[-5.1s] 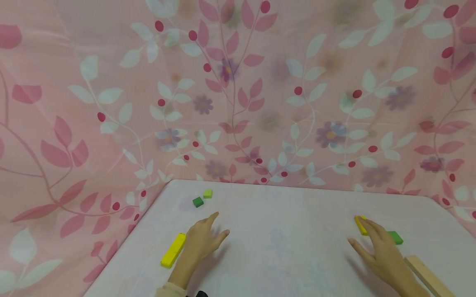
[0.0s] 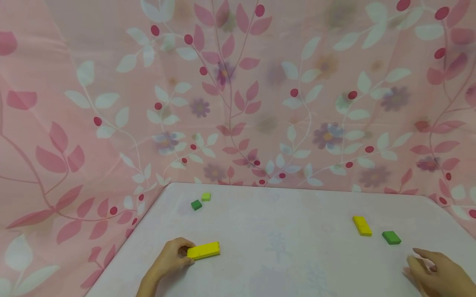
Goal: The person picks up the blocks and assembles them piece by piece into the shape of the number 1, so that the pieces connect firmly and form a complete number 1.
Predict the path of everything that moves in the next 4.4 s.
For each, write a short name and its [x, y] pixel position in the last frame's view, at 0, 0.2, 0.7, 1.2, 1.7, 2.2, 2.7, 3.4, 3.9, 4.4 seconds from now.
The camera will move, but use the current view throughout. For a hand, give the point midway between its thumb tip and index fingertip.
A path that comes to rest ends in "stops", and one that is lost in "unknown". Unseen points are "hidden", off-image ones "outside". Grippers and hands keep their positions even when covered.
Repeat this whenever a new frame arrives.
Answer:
long yellow block: [203, 251] [205, 251] [213, 249] [222, 248] [230, 249] [238, 249] [246, 250] [259, 252] [268, 254] [276, 255]
left hand: [193, 257] [195, 257] [202, 255] [212, 253] [220, 253] [228, 253] [236, 254] [249, 255] [259, 256] [266, 257]

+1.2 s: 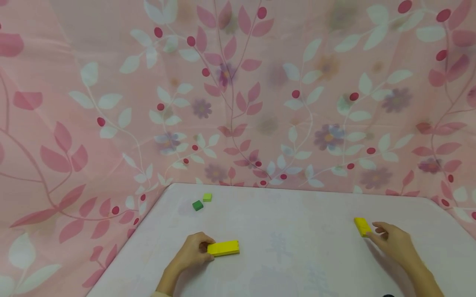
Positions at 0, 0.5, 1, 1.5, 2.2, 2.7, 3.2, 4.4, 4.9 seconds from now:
long yellow block: [223, 248] [231, 249] [240, 250] [247, 250] [260, 252] [269, 255] [278, 256] [281, 260] [281, 260]
short yellow block: [363, 227] [363, 226] [362, 227] [363, 231] [365, 235] [365, 236] hidden [358, 239] [356, 239]
left hand: [213, 253] [221, 253] [229, 254] [237, 255] [250, 256] [260, 257] [267, 258] stops
right hand: [371, 231] [366, 227] [363, 226] [364, 228] [362, 232] [362, 232] unknown

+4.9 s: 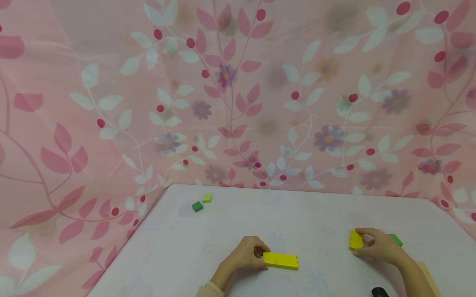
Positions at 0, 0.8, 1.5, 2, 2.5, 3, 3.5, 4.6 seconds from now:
long yellow block: [280, 261] [281, 261] [283, 263] [284, 264] [285, 265] [288, 268] stops
short yellow block: [356, 240] [346, 237] [332, 234] [322, 234] [316, 234] [311, 236] [305, 241] [294, 249]
left hand: [268, 262] [268, 263] [269, 264] [271, 265] [272, 266] [274, 269] stops
right hand: [354, 242] [345, 240] [331, 236] [321, 237] [315, 236] [309, 239] [302, 242] [290, 251]

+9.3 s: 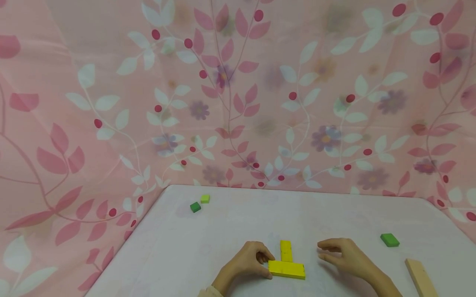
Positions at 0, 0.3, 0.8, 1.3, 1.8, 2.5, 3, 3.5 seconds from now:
right hand: [318, 255] [324, 255] [336, 256] [348, 258] [357, 257] [373, 256] [381, 256] [388, 257]

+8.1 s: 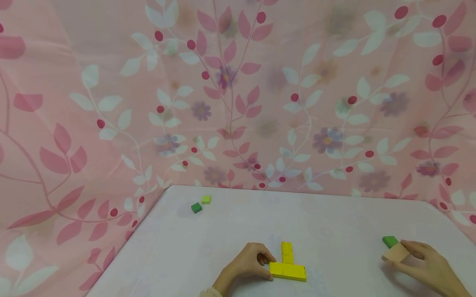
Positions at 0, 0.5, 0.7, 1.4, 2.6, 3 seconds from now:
plain wooden block: [396, 255] [383, 249] [379, 244] [365, 239] [346, 232] [341, 230]
right hand: [397, 251] [386, 248] [382, 244] [367, 241] [346, 231] [340, 230]

